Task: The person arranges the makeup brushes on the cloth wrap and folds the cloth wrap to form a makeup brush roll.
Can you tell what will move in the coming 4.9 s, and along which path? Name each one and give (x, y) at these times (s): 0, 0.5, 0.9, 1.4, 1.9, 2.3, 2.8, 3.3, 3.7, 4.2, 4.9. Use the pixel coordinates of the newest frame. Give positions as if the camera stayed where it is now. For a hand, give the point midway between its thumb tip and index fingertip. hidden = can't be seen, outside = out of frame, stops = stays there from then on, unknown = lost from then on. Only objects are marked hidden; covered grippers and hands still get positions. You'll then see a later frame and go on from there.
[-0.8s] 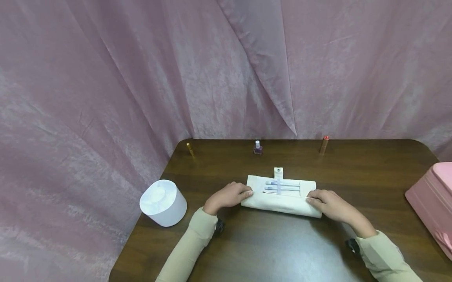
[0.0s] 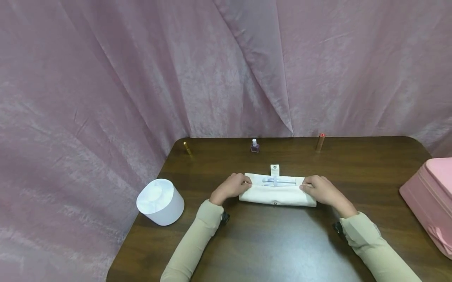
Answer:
left hand: (249, 186) (251, 183) (262, 196) (263, 199) (263, 196) (261, 193) (262, 189) (261, 184) (264, 186) (272, 194) unknown
right hand: (298, 188) (297, 187) (297, 187) (286, 191) (286, 197) (285, 194) (285, 191) (284, 186) (284, 184) (283, 185) (279, 197)

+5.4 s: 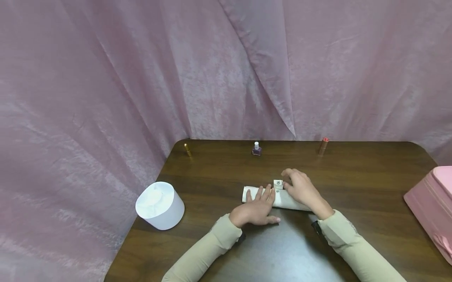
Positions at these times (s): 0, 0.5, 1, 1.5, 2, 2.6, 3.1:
right hand: (280, 179) (278, 180) (277, 185) (278, 190) (277, 193) (275, 194) (279, 198)

